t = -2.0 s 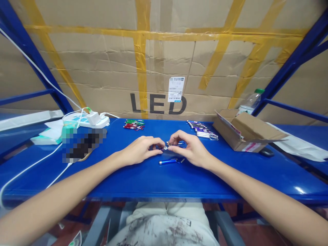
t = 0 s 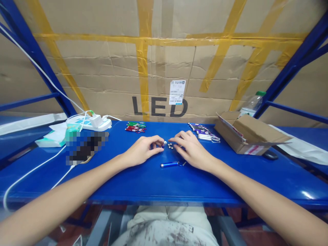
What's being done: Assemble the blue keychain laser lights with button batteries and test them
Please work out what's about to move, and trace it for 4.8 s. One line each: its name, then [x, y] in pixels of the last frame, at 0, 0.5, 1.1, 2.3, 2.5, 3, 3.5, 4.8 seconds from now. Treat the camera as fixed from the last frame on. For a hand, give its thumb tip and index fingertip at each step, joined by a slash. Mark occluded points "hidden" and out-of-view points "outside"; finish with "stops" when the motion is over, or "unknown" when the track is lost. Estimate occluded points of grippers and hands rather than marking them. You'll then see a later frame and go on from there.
blue laser light barrel: [160, 143] [161, 148] [163, 148] [164, 149] [164, 149] [164, 150] [163, 149] [162, 145]
left hand: [164, 149]/[165, 145] [164, 151]/[167, 149] [165, 151]/[169, 150] [166, 153]/[169, 150] [167, 154]/[170, 151] [169, 156]/[171, 152] [168, 154]/[170, 151] [165, 150]/[168, 146]
right hand: [174, 145]/[168, 143] [174, 151]/[169, 149] [173, 151]/[171, 154] [173, 145]/[172, 145] [172, 147]/[172, 148] [172, 150]/[171, 152] [172, 149]/[169, 150] [179, 138]/[180, 142]

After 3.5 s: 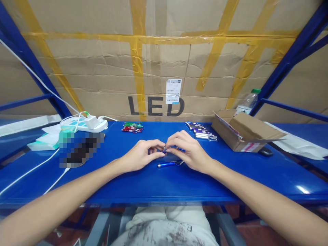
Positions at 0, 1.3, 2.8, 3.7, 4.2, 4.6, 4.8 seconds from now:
left hand: [165, 154]/[167, 151] [162, 150]/[165, 145] [162, 148]/[165, 149] [161, 152]/[166, 150] [163, 151]/[164, 147] [163, 151]/[165, 147] [163, 148]/[164, 146]
right hand: [169, 149]/[166, 150] [176, 137]/[177, 142] [172, 146]/[167, 144] [167, 153]/[169, 149] [166, 144]/[170, 150] [165, 143]/[170, 150] [166, 141]/[170, 145]

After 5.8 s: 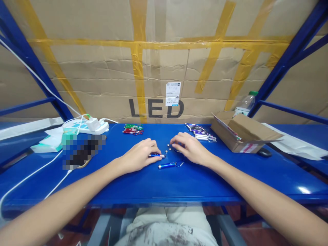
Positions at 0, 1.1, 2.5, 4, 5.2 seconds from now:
blue laser light barrel: [155, 155] [155, 156] [159, 147] [161, 149] [159, 161]
silver laser end cap: [162, 156] [163, 155] [165, 145] [167, 149] [167, 160]
metal keychain clip: hidden hidden hidden [170, 147] [172, 159]
left hand: [162, 158]/[162, 156] [151, 146]/[150, 142] [161, 149]/[160, 147] [165, 151]/[165, 149] [159, 147]/[160, 147]
right hand: [173, 144]/[171, 146] [177, 146]/[179, 148] [171, 145]/[166, 144] [170, 149]/[163, 148] [173, 149]/[166, 147]

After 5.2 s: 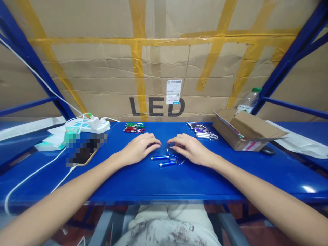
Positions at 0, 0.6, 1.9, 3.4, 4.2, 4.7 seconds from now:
blue laser light barrel: hidden [157, 142] [162, 149] [160, 145] stops
left hand: [159, 146]/[161, 146] [158, 144]/[159, 142] [167, 155]/[167, 152] [163, 149]/[165, 146] stops
right hand: [173, 147]/[167, 145] [173, 151]/[173, 153] [171, 143]/[169, 145] [173, 149]/[169, 149] [173, 145]/[173, 147] [169, 150]/[170, 149]

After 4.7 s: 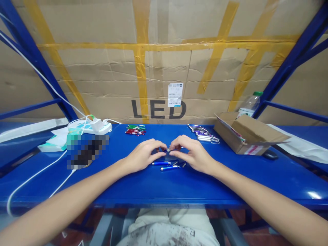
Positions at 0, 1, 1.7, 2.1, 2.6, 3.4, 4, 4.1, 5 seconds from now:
right hand: [171, 152]/[172, 151] [174, 150]/[166, 147] [174, 147]/[176, 150] [173, 147]/[174, 148] [171, 148]/[171, 150] [170, 155]/[168, 155] [180, 146]/[176, 148] [180, 146]/[177, 149] [172, 147]/[173, 150]

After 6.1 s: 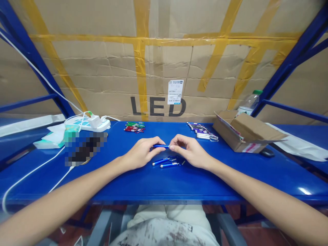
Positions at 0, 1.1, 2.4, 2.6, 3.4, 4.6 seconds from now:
right hand: [169, 146]/[171, 148] [168, 147]/[173, 156] [178, 143]/[180, 145] [178, 141]/[176, 144] [174, 142]/[175, 145] [172, 148]/[169, 144]

